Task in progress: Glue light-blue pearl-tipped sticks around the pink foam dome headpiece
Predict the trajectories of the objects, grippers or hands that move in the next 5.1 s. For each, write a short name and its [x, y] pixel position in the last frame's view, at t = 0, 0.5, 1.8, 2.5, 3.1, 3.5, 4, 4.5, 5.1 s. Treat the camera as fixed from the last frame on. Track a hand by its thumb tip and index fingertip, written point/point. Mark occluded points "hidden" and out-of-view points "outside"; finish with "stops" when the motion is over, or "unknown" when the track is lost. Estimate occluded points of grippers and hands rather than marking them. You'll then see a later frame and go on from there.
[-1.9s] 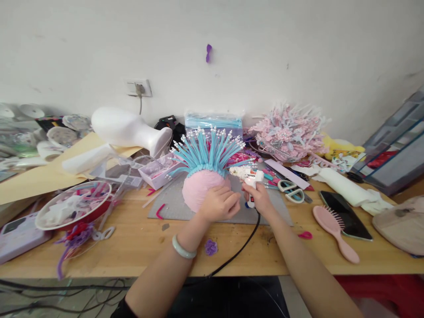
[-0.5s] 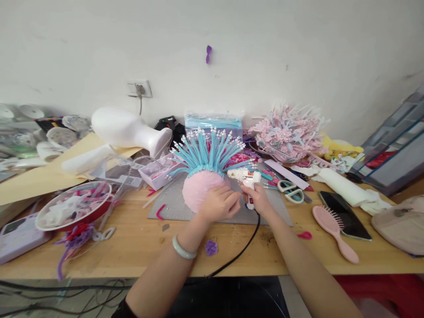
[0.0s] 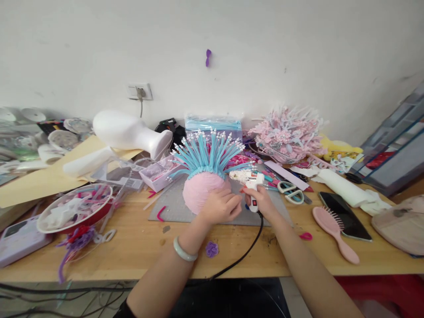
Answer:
white hot glue gun: [249, 178] [247, 179] [257, 180] [275, 195] [279, 202] stops
left hand: [238, 201]/[239, 203] [239, 202]/[240, 204] [238, 203]/[241, 204] [237, 201]/[239, 202] [237, 201]/[239, 203] [238, 201]/[238, 203] [228, 189]/[230, 189] [245, 207]/[243, 211] [242, 210]/[241, 215]
right hand: [243, 189]/[245, 197] [241, 189]/[244, 198] [252, 189]/[257, 199] [272, 195]/[277, 213] [237, 170]/[241, 177] [235, 161]/[237, 167] [229, 158]/[232, 165] [230, 164]/[233, 172] [232, 168]/[229, 165]

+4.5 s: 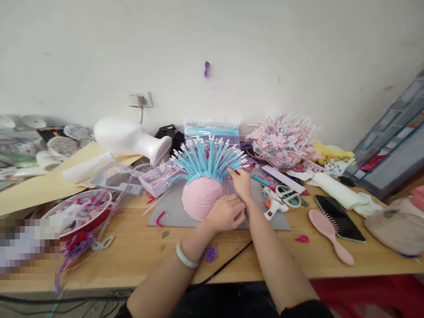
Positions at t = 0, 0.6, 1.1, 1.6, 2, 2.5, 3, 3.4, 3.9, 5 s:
left hand: [242, 211]/[241, 215] [240, 214]/[239, 218] [241, 216]/[240, 220] [241, 216]/[240, 220] [241, 216]/[240, 220] [240, 211]/[240, 216] [240, 209]/[241, 212] [243, 202]/[246, 198] [235, 178]/[237, 173] [239, 184]/[236, 177]
right hand: [228, 169]/[231, 177] [230, 173]/[227, 170] [229, 173]/[222, 168] [228, 173]/[221, 168] [227, 174]/[220, 167] [227, 173]/[220, 168] [238, 173]/[233, 177] [243, 179]/[237, 179] [259, 167]/[253, 166] [300, 176]/[302, 184]

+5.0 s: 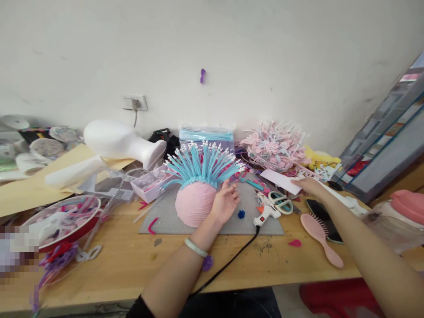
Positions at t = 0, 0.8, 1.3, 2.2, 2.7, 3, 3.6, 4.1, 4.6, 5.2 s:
pale lilac paper strip: [281, 181] [262, 165] [252, 179] [244, 169] [229, 182] [237, 170] [254, 155] [236, 193] stops
right hand: [292, 180]/[294, 188] [270, 145]/[275, 150] [267, 163]/[272, 168] [246, 157]/[254, 165] [247, 157]/[256, 165] [245, 159]/[254, 165] [269, 152]/[269, 151] [202, 135]/[208, 136] [202, 147]/[202, 150] [206, 148]/[207, 148]

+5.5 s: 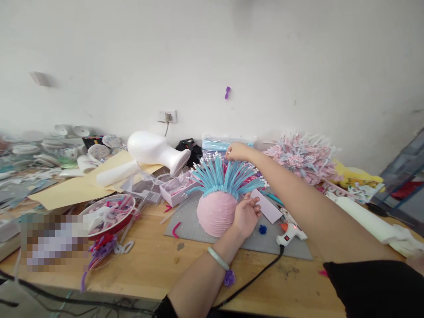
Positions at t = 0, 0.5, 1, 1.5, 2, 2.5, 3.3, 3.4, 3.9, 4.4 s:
left hand: [253, 200]/[251, 193] [252, 199]/[251, 194] [252, 199]/[250, 195] [252, 201]/[251, 196] [252, 200]/[251, 196] [252, 200]/[250, 196] [252, 200]/[250, 196] [253, 200]/[251, 196] [252, 205]/[254, 198] [254, 205]/[253, 203]
right hand: [230, 159]/[227, 160] [228, 161]/[221, 157] [227, 163]/[223, 162] [222, 158]/[222, 154] [224, 159]/[219, 160] [221, 158]/[218, 157] [262, 175]/[260, 194] [261, 187]/[260, 203] [248, 185]/[254, 193] [246, 187]/[250, 194]

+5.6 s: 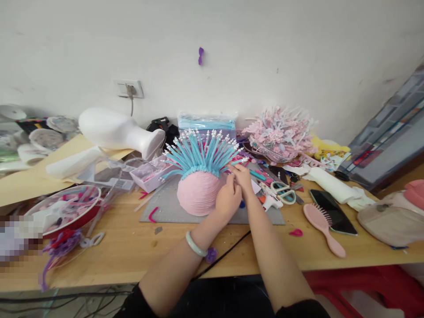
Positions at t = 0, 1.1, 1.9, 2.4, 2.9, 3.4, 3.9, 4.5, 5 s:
left hand: [236, 187]/[238, 180] [219, 186]/[221, 179] stops
right hand: [228, 165]/[236, 174] [223, 165]/[226, 167] [221, 167]/[222, 168] [220, 165]/[220, 166] stops

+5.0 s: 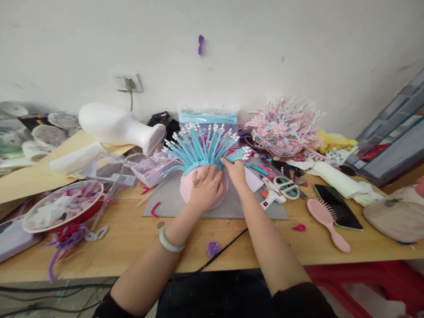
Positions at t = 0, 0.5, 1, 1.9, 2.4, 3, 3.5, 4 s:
left hand: [221, 182]/[223, 175] [220, 182]/[223, 175] [221, 182]/[224, 177] [222, 182]/[225, 180] [222, 183]/[225, 180] [222, 183]/[225, 179] [221, 181]/[224, 176] [180, 181]/[183, 179]
right hand: [222, 158]/[222, 162] [238, 155]/[236, 160] [242, 155]/[237, 157] [230, 155]/[229, 161] [227, 152]/[229, 158] [244, 153]/[237, 154] [260, 164]/[243, 158] [236, 183]/[234, 184]

